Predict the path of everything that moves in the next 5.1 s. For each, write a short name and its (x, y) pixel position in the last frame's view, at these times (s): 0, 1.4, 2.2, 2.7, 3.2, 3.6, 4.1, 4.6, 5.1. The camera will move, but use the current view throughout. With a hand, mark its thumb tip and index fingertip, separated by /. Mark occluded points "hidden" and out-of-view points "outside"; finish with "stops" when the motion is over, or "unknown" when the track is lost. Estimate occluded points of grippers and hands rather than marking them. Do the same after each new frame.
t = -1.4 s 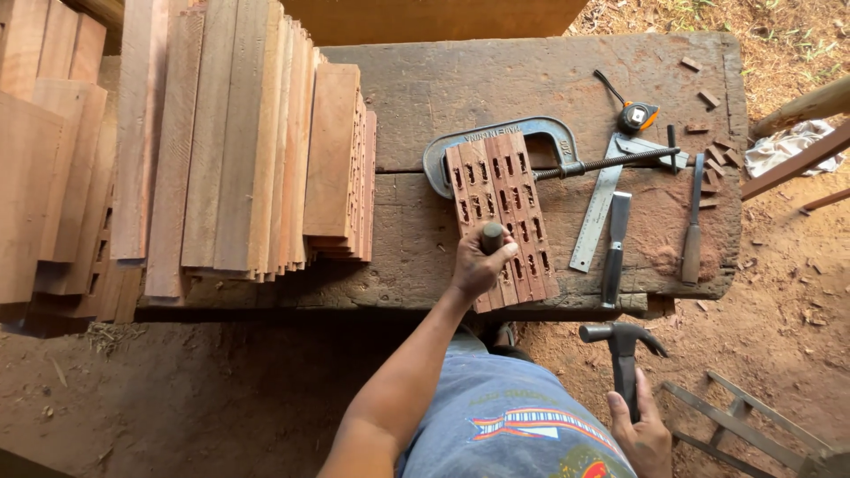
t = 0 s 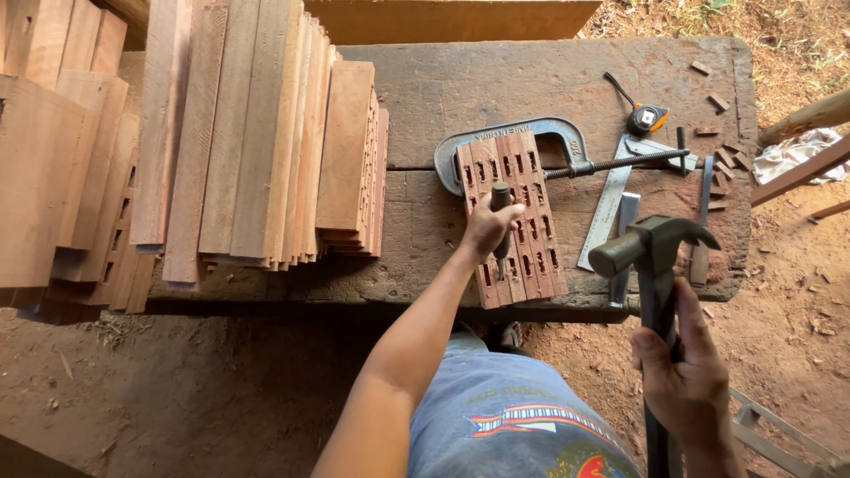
black claw hammer: (657, 299) (557, 306) (633, 338) (637, 354) (617, 344) (640, 331) (569, 328) (607, 333) (616, 361)
narrow chisel with dark round handle: (501, 226) (504, 288) (518, 323) (460, 258) (482, 263) (496, 287) (503, 290) (515, 301) (510, 284)
left hand: (521, 208)/(517, 203) (529, 286)/(530, 283) (551, 336)/(533, 337) (485, 245)/(485, 265) (513, 255)/(501, 267) (520, 290)/(514, 293) (529, 301)/(519, 294) (539, 287)/(526, 302) (554, 311)/(541, 298)
right hand: (638, 338)/(675, 279) (561, 346)/(567, 297) (624, 364)/(648, 334) (627, 381)/(651, 352) (608, 375)/(634, 339) (628, 365)/(652, 309) (569, 370)/(588, 323) (599, 362)/(619, 323) (609, 389)/(633, 359)

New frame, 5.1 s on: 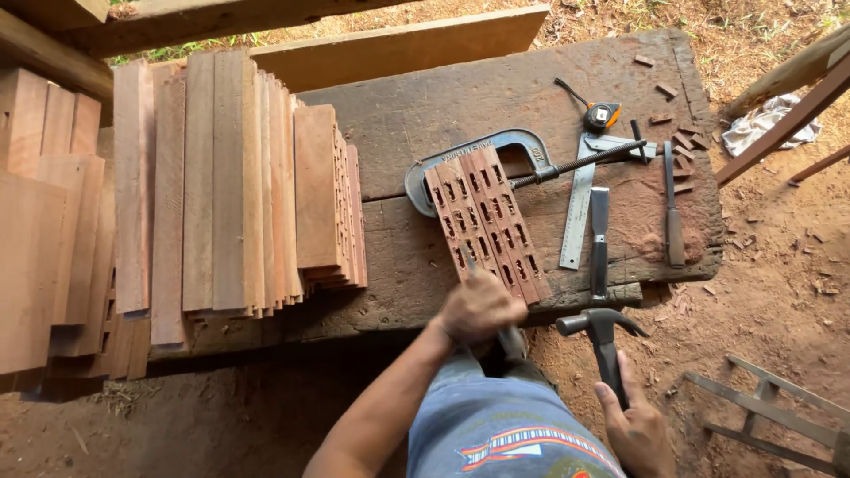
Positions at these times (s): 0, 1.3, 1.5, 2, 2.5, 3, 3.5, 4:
black claw hammer: (607, 358) (598, 361) (601, 365) (613, 370) (612, 367) (613, 366) (633, 373) (637, 367)
narrow chisel with dark round handle: (487, 297) (475, 263) (476, 240) (462, 209) (459, 249) (472, 234) (426, 217) (460, 287)
left hand: (534, 317)/(520, 306) (499, 251)/(482, 267) (493, 213)/(487, 225) (460, 188)/(469, 206) (473, 229)/(466, 240) (490, 220)/(482, 223) (444, 205)/(439, 207) (469, 287)/(473, 283)
right hand: (603, 388)/(624, 353) (592, 395)/(616, 359) (595, 392)/(619, 361) (606, 398)/(630, 373) (606, 401)/(631, 365) (608, 398)/(630, 364) (624, 405)/(650, 372) (635, 402)/(651, 367)

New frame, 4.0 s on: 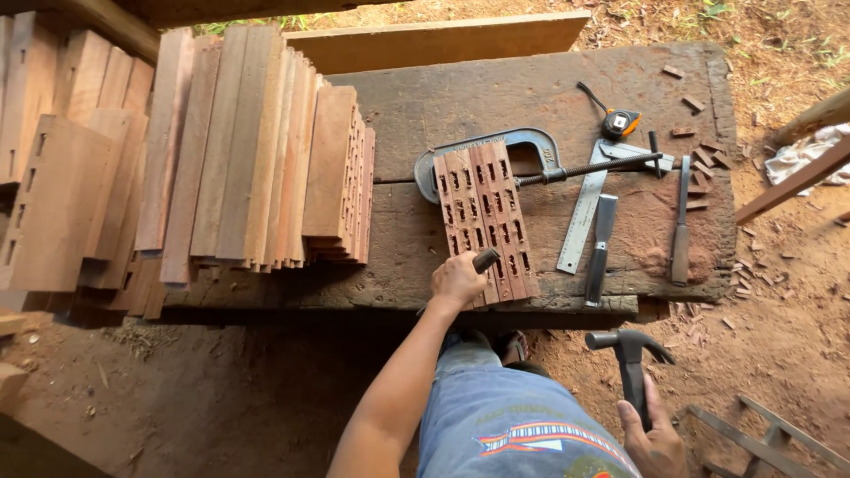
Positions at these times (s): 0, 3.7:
black claw hammer: (632, 376) (601, 317)
narrow chisel with dark round handle: (465, 274) (432, 307)
left hand: (474, 274)/(478, 271) (453, 316)/(426, 284)
right hand: (624, 409)/(647, 378) (608, 372)/(620, 350)

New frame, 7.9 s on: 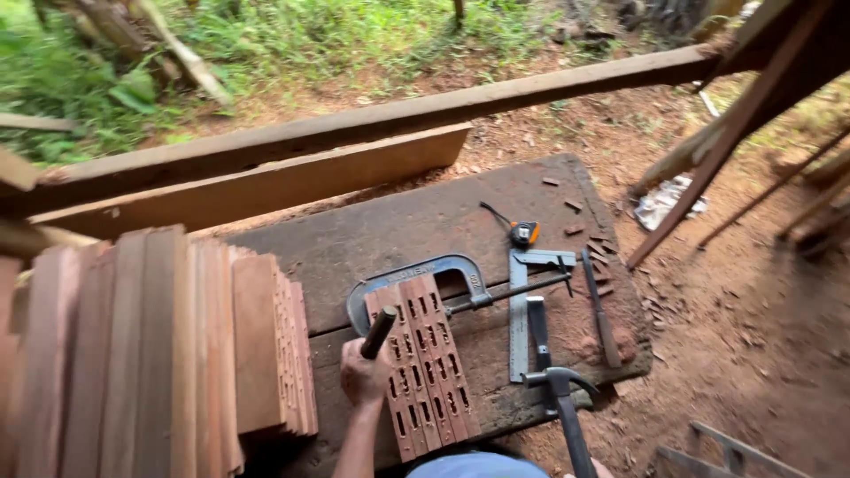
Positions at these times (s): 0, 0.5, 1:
narrow chisel with dark round handle: (372, 345) (395, 348) (384, 339)
left hand: (381, 344)/(371, 348) (421, 347)/(397, 351) (405, 334)/(391, 347)

